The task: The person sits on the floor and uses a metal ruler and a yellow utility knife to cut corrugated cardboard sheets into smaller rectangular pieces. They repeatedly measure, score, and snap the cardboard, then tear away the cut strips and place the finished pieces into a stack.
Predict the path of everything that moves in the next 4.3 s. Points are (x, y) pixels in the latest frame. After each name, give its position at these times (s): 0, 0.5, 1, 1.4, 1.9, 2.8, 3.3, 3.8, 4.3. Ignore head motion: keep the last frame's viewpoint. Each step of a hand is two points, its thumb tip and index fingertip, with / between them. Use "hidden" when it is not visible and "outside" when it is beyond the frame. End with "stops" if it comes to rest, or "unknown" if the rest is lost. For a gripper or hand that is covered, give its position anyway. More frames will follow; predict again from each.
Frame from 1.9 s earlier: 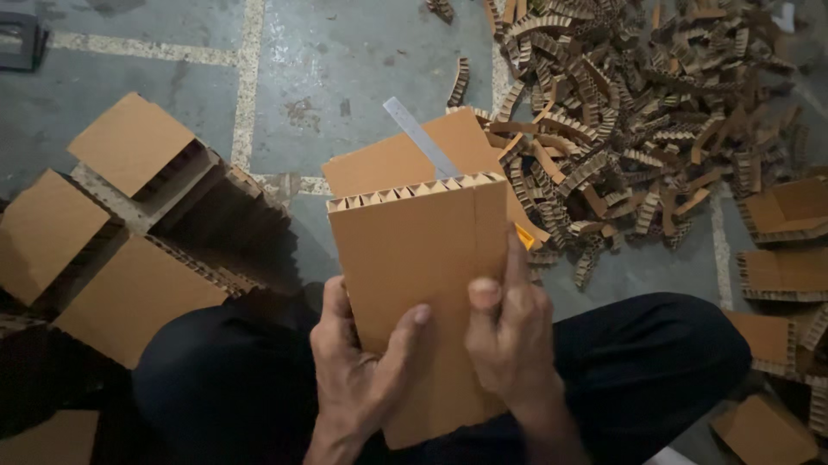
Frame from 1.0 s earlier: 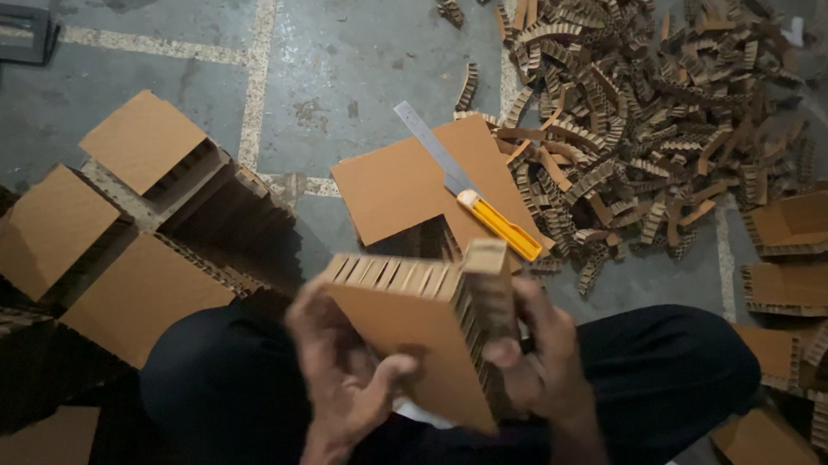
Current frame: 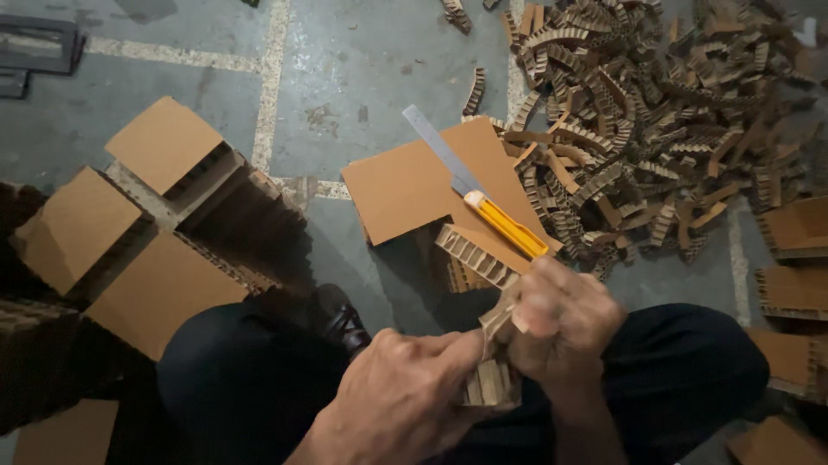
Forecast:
folded honeycomb cardboard piece: (485, 362) (496, 369) (487, 366) (486, 366) (475, 365) (470, 358) (481, 328) (490, 308) (480, 305)
long honeycomb cardboard strip: (511, 316) (544, 329) (513, 281) (576, 268) (490, 253) (782, 146) (593, 211) stops
left hand: (485, 404)/(470, 357) (445, 411)/(480, 352) (456, 439)/(492, 353) (449, 431)/(459, 365) (424, 425)/(447, 350) (380, 402)/(391, 326) (495, 358)/(496, 230) (464, 359)/(438, 301) (471, 338)/(435, 325)
right hand: (532, 296)/(529, 290) (682, 423)/(594, 281) (515, 338)/(544, 315) (570, 311)/(560, 309) (535, 344)/(559, 312) (765, 206)/outside (476, 368)/(496, 241) (537, 301)/(538, 234) (526, 348)/(559, 299)

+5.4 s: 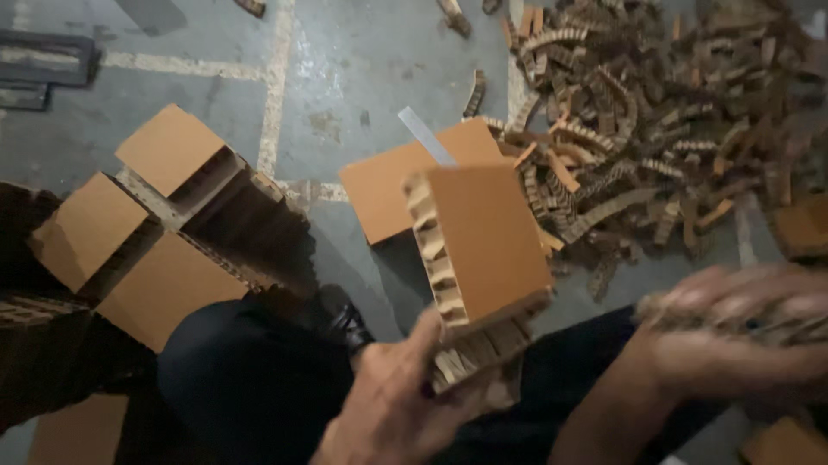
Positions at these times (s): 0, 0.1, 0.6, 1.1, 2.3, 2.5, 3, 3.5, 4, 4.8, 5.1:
folded honeycomb cardboard piece: (479, 297) (487, 297) (327, 202) (172, 266) (135, 285) stops
short honeycomb cardboard strip: (731, 323) (781, 173) hidden hidden hidden hidden hidden hidden hidden hidden hidden
yellow utility knife: (502, 227) (502, 227) (502, 227) (502, 227) (472, 218) (482, 208) (431, 172) (422, 165) (432, 174) (481, 305) (516, 239)
metal ruler: (430, 139) (430, 139) (430, 139) (430, 139) (430, 139) (430, 139) (430, 139) (430, 139) (430, 139) (430, 139) (442, 179)
stack of flat L-shaped cardboard sheets: (414, 174) (414, 174) (414, 174) (414, 174) (414, 174) (414, 174) (414, 174) (414, 174) (414, 174) (429, 185) (436, 189)
left hand: (492, 386)/(464, 295) (471, 375)/(437, 262) (213, 283)/(171, 131) (135, 238)/(50, 179) (424, 299)/(390, 195) (432, 246)/(385, 148) (411, 215)/(381, 148) (409, 218)/(379, 146) (404, 207)/(376, 139) (399, 195)/(373, 140) (404, 211)/(380, 145)
right hand: (565, 283)/(590, 264) (570, 268)/(592, 250) (446, 252)/(434, 214) (224, 249)/(227, 223) (469, 225)/(474, 194) (483, 219)/(487, 192) (427, 174)/(426, 151) (421, 167)/(416, 147) (422, 168)/(422, 151) (468, 290)/(468, 272) (488, 247)/(519, 228)

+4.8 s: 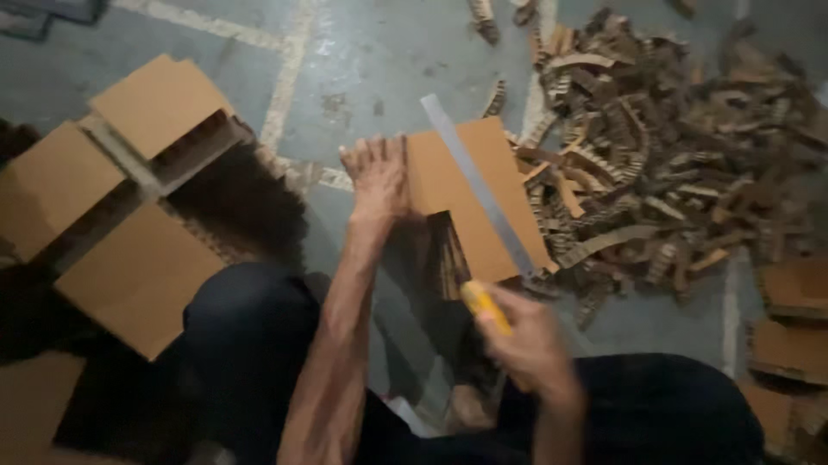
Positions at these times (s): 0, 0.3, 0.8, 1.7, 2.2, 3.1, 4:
yellow utility knife: (492, 316) (536, 253) (499, 300) (552, 261) (564, 255) hidden hidden
metal ruler: (479, 189) (481, 185) (468, 196) (469, 195) (473, 202) (484, 188) (462, 173)
stack of flat L-shaped cardboard sheets: (455, 183) (459, 187) (459, 186) (460, 192) (460, 190) (467, 174) (445, 161)
left hand: (413, 184)/(397, 123) (417, 202)/(404, 130) (421, 220)/(406, 127) (476, 260)/(445, 237) (423, 245)/(416, 249) (433, 185)/(444, 183) (166, 413)/(200, 383)
right hand: (480, 298)/(480, 278) (505, 256)/(538, 241) (474, 302)/(496, 276) (528, 252)/(532, 231) (551, 233)/(547, 225) (510, 234)/(512, 237) (515, 247)/(509, 249)

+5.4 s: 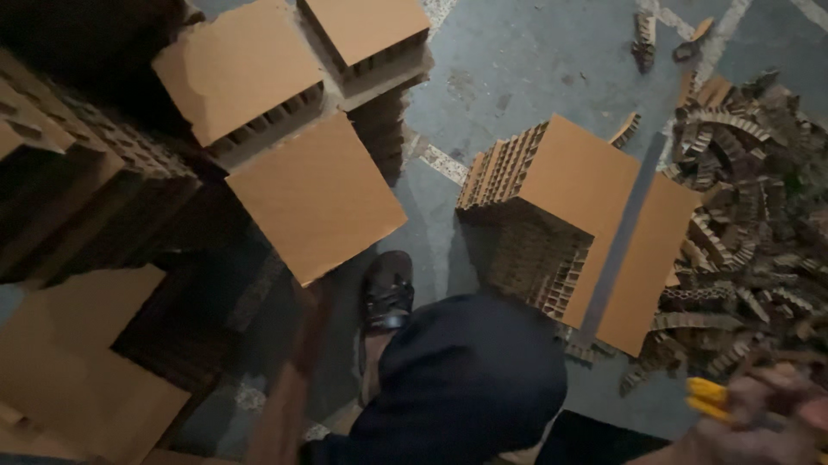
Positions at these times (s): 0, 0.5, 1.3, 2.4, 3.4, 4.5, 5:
folded honeycomb cardboard piece: (291, 158) (300, 177) (334, 131) outside stops
yellow utility knife: (712, 398) (395, 271) hidden (409, 206) hidden (635, 318) (590, 249)
metal ruler: (624, 239) (624, 239) (624, 239) (624, 239) (583, 228) (578, 283) (578, 283)
stack of flat L-shaped cardboard sheets: (605, 213) (605, 213) (605, 213) (605, 213) (570, 206) (548, 252) (548, 252)
stack of folded cardboard pieces: (336, 106) (342, 121) (385, 92) (340, 38) stops
left hand: (332, 276)/(330, 265) (323, 276)/(323, 265) (319, 178)/(323, 166) (330, 181)/(312, 167) (519, 146)/(503, 183) (527, 294)/(576, 179) (531, 280)/(565, 184)
right hand: (753, 335)/(761, 315) (379, 221)/(379, 220) (387, 225)/(387, 220) (383, 198)/(382, 181) (569, 267)/(563, 279) (624, 313)/(640, 293) (592, 236)/(604, 214)

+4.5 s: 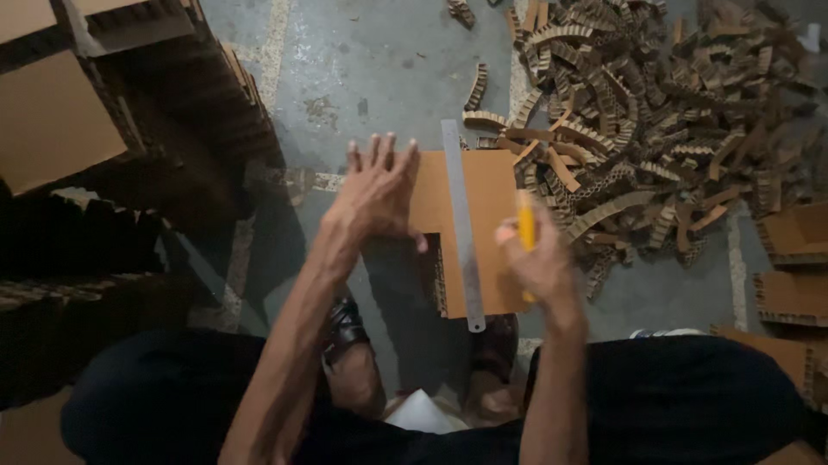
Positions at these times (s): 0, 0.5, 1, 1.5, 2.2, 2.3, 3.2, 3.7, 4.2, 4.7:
yellow utility knife: (527, 232) (451, 192) (446, 183) (461, 223) (518, 324) (525, 317) (494, 331) stops
metal ruler: (462, 226) (462, 226) (462, 226) (462, 226) (468, 208) (472, 208) (455, 217) stops
left hand: (424, 257)/(413, 137) (425, 243)/(405, 147) (425, 243)/(402, 145) (405, 246)/(411, 148) (412, 235)/(408, 138) (426, 248)/(416, 140) (449, 255)/(443, 157) (447, 256)/(441, 156) (447, 259)/(441, 156) (446, 251)/(444, 164)
right hand: (512, 233)/(524, 208) (442, 180)/(450, 156) (442, 181)/(444, 158) (454, 209)/(450, 188) (490, 313)/(512, 299) (492, 304)/(519, 294) (478, 316)/(480, 297) stops

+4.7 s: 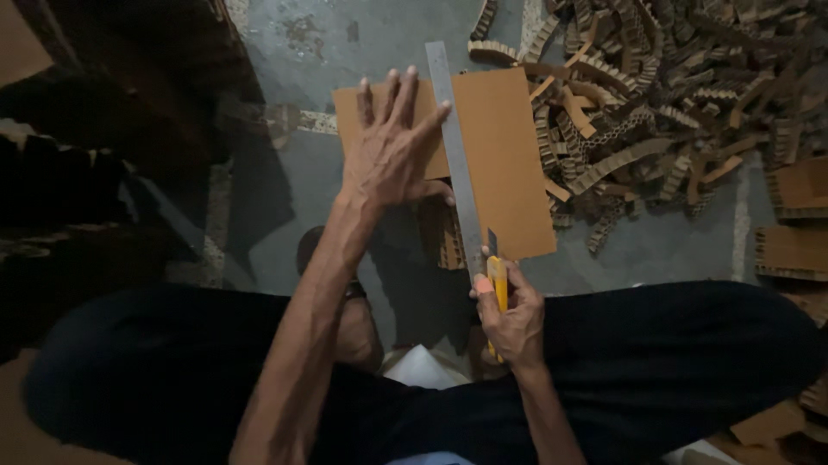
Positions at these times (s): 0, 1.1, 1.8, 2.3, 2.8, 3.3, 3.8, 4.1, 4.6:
yellow utility knife: (498, 292) (494, 292) (497, 290) (499, 286) (495, 167) (477, 131) (474, 130) (483, 170) (507, 290)
left hand: (447, 205)/(447, 101) (448, 207)/(447, 105) (451, 222)/(445, 106) (457, 228)/(438, 101) (458, 223)/(441, 101) (456, 228)/(439, 100) stops
right hand: (480, 279)/(483, 254) (475, 280)/(479, 255) (477, 278)/(482, 251) (481, 279)/(480, 266) (486, 140)/(502, 112) (462, 105)/(463, 96) (459, 111)/(460, 99) (470, 165)/(472, 155) (494, 284)/(490, 264)

